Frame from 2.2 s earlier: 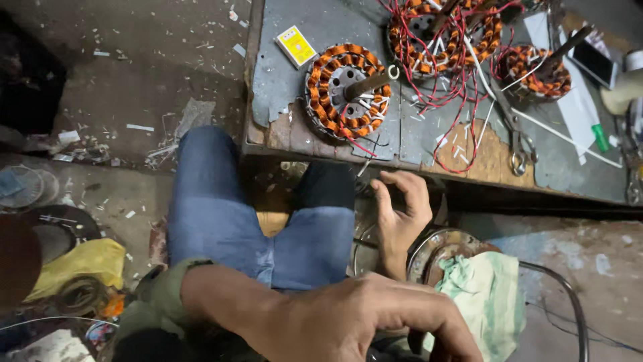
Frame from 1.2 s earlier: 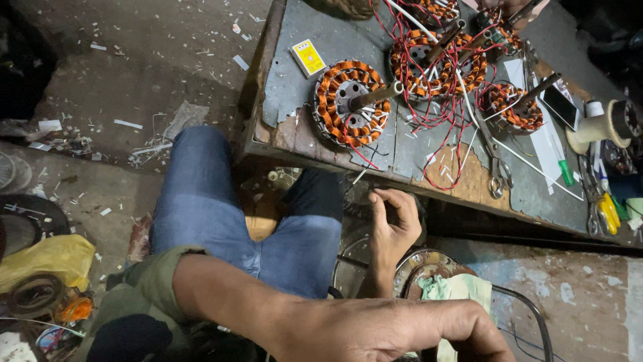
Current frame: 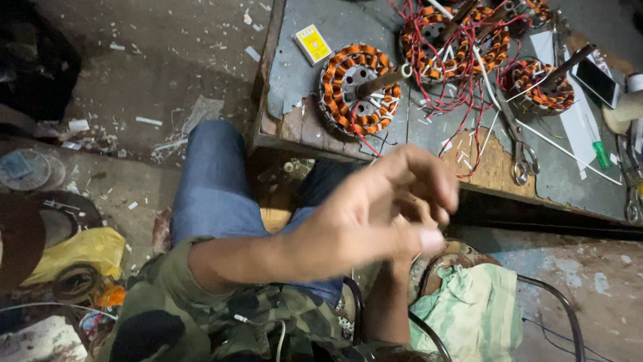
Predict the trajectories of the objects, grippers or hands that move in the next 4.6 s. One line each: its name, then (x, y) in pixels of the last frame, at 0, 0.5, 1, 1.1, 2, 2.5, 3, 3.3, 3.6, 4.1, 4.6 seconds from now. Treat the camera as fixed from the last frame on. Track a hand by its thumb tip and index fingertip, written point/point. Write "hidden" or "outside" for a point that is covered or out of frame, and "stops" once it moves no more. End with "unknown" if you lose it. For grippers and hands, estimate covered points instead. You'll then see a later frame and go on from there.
left hand: (425, 245)/(427, 213) (402, 192)/(409, 158) (343, 220)/(355, 228) (347, 205)/(362, 204) (379, 134)/(389, 122) (384, 132)/(389, 122) (383, 132)/(389, 120) (383, 130)/(387, 119) (386, 131)/(386, 119) (384, 134)/(395, 114) (382, 139)/(403, 116)
right hand: (389, 188)/(397, 182) (390, 188)/(393, 181) (364, 194)/(377, 179) (358, 185)/(365, 172) (392, 175)/(397, 164) (400, 170)/(408, 161) (406, 156)/(415, 149) (401, 152)/(411, 142) (400, 145)/(411, 137) stops

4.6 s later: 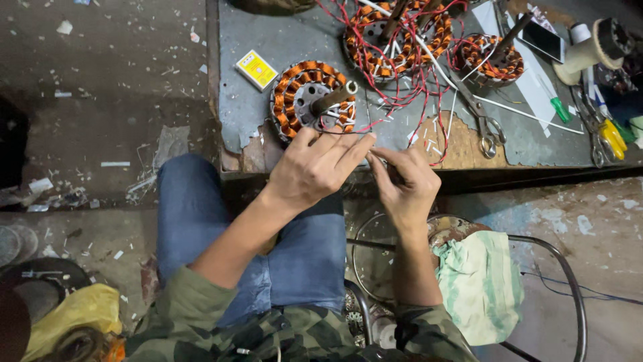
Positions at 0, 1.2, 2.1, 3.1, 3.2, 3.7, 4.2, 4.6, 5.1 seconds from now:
left hand: (356, 156)/(371, 131) (346, 151)/(337, 124) (338, 153)/(328, 126) (336, 151)/(327, 125) (336, 151)/(327, 125) (336, 151)/(327, 125) (336, 152)/(327, 124) (336, 155)/(327, 128) (323, 137)/(328, 116)
right hand: (373, 156)/(379, 148) (463, 179)/(417, 176) (411, 138)/(416, 135) (388, 145)/(387, 148) (386, 145)/(388, 147) (380, 145)/(384, 145) (385, 140)/(386, 134) (366, 145)/(370, 141) (356, 138)/(357, 136)

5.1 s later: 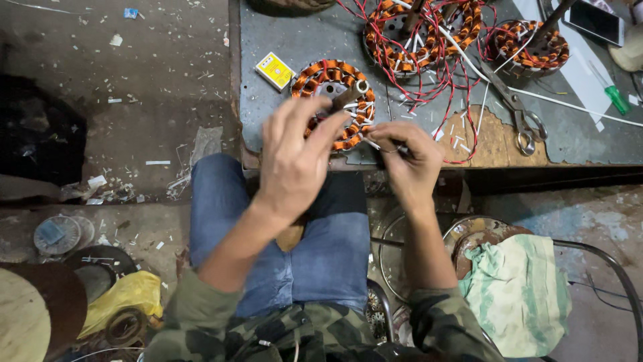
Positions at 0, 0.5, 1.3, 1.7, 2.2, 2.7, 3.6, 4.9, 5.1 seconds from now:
left hand: (339, 134)/(344, 113) (336, 122)/(346, 117) (323, 112)/(330, 90) (290, 74)/(289, 59) (281, 56)/(276, 51) (282, 52)/(274, 44) (281, 49)/(273, 41) (328, 109)/(322, 71) (324, 110)/(320, 78)
right hand: (375, 135)/(376, 133) (370, 133)/(372, 110) (372, 127)/(390, 116) (368, 123)/(374, 109) (368, 124)/(363, 110) (362, 129)/(366, 115) (364, 141)/(362, 126) (345, 126)/(351, 68) (340, 122)/(346, 61)

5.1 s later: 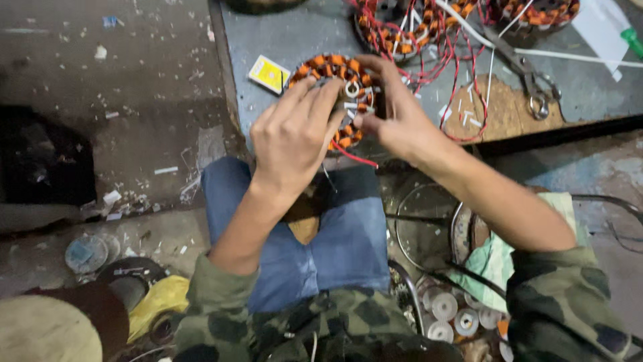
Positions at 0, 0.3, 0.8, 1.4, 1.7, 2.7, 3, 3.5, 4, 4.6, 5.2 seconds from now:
copper-wound fan stator with shaft: (335, 102) (329, 105) (331, 115) (334, 107) stops
large metal scissors: (522, 69) (522, 69) (522, 69) (522, 69) (522, 69) (522, 76) (522, 78) (543, 116) (414, 139) (407, 127) (415, 122)
left hand: (340, 113)/(335, 84) (339, 120)/(333, 86) (358, 169)/(313, 113) (366, 206)/(355, 191) (383, 202)/(388, 190) (380, 83)/(392, 70) (391, 87)/(397, 69) (417, 125)/(418, 113) (404, 130)/(421, 114) (391, 139)/(408, 126) (404, 126)/(412, 114)
right hand: (356, 120)/(355, 58) (361, 117)/(355, 69) (375, 143)/(386, 111) (363, 174)/(388, 156) (359, 166)/(352, 139) (555, 106)/(557, 74) (552, 115)/(553, 74) (526, 151)/(567, 121) (389, 193)/(441, 136) (396, 158)/(440, 120) (415, 160)/(451, 108)

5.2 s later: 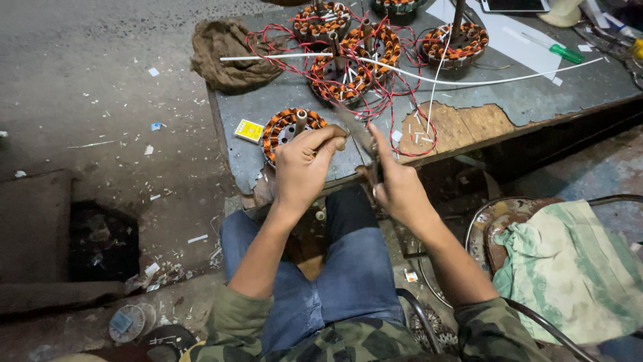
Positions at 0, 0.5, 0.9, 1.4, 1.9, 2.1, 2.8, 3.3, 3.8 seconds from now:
large metal scissors: (369, 144) (411, 114) (407, 113) (369, 156) (356, 153) (359, 152) (465, 113) (440, 111) (440, 111)
left hand: (337, 139)/(341, 129) (329, 141)/(331, 134) (328, 142)/(330, 135) (324, 146)/(330, 130) (326, 150)/(331, 144) (331, 148)/(332, 139) (325, 294)/(335, 281) (295, 269)/(296, 261) (289, 274)/(289, 264)
right hand: (368, 171)/(378, 122) (350, 137)/(380, 106) (346, 136)/(378, 112) (348, 200)/(367, 135) (352, 179)/(362, 131) (365, 179)/(371, 130) (461, 144)/(467, 102) (315, 261)/(307, 252) (277, 259)/(271, 253)

